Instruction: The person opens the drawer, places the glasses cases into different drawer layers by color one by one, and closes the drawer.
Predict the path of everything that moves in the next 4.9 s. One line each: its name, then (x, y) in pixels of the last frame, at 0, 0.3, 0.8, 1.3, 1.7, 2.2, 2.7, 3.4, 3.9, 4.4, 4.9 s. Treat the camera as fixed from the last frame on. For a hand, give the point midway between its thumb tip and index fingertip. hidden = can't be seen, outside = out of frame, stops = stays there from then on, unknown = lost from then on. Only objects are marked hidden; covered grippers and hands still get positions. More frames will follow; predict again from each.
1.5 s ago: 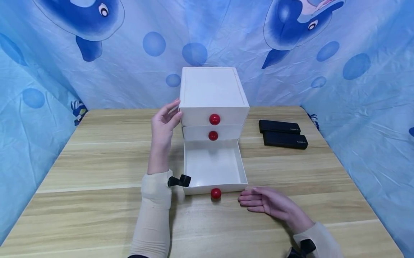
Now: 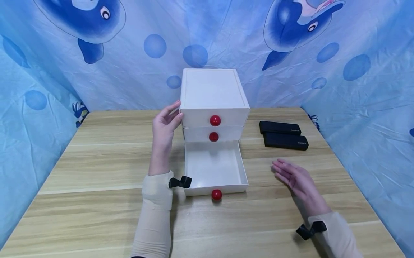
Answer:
black glasses case: (286, 141) (286, 141) (286, 141) (286, 141) (286, 141) (285, 141) (284, 141) (280, 143) (277, 141) stops
right hand: (278, 162) (288, 152) (297, 142) (301, 138) (304, 138) (302, 137) (298, 139) (293, 144) (290, 142) (290, 143) (289, 145)

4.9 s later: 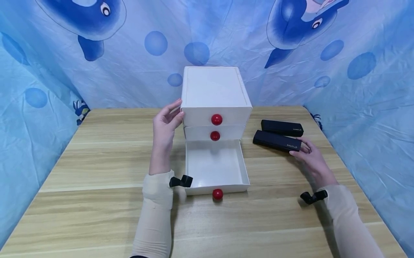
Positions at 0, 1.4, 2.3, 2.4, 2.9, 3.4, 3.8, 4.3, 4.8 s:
black glasses case: (277, 142) (272, 152) (250, 157) (248, 157) (235, 158) (230, 155) (230, 152) (226, 152) (217, 154)
right hand: (291, 144) (291, 155) (268, 158) (265, 158) (252, 157) (246, 154) (243, 151) (238, 150) (229, 151)

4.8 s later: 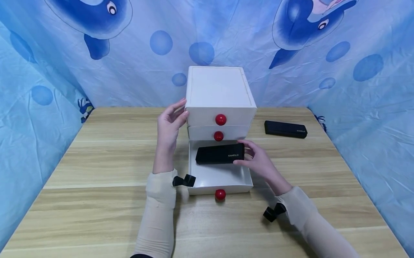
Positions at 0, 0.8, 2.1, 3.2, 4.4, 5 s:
right hand: (233, 151) (229, 148) (231, 152) (235, 146) (249, 144) (267, 138)

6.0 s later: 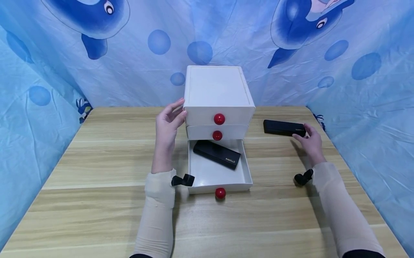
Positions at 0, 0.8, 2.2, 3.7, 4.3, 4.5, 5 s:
black glasses case: (285, 128) (279, 130) (277, 130) (275, 131) (278, 135) (278, 137) (280, 143)
right hand: (299, 127) (299, 129) (290, 132) (291, 131) (294, 136) (296, 139) (302, 146)

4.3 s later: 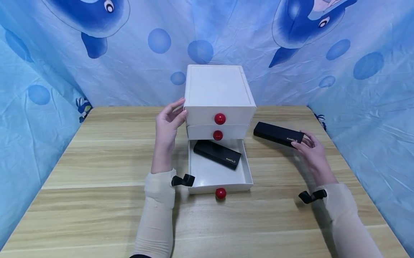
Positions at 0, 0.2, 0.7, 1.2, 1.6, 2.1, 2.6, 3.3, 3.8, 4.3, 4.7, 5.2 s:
black glasses case: (279, 135) (279, 137) (281, 143) (273, 151) (267, 157) (256, 163) (247, 168) (241, 165) (235, 165) (233, 166) (224, 167) (216, 169)
right hand: (295, 136) (298, 139) (304, 146) (296, 152) (290, 157) (277, 162) (266, 164) (257, 163) (251, 163) (247, 162) (237, 164) (230, 168)

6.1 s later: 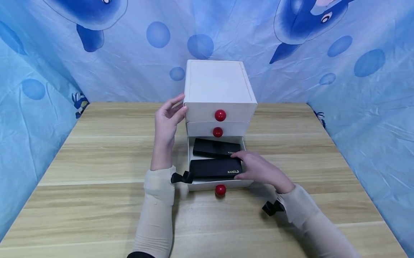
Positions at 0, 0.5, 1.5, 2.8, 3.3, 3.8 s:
right hand: (230, 168) (229, 169) (232, 165) (235, 193) (222, 193) (218, 189)

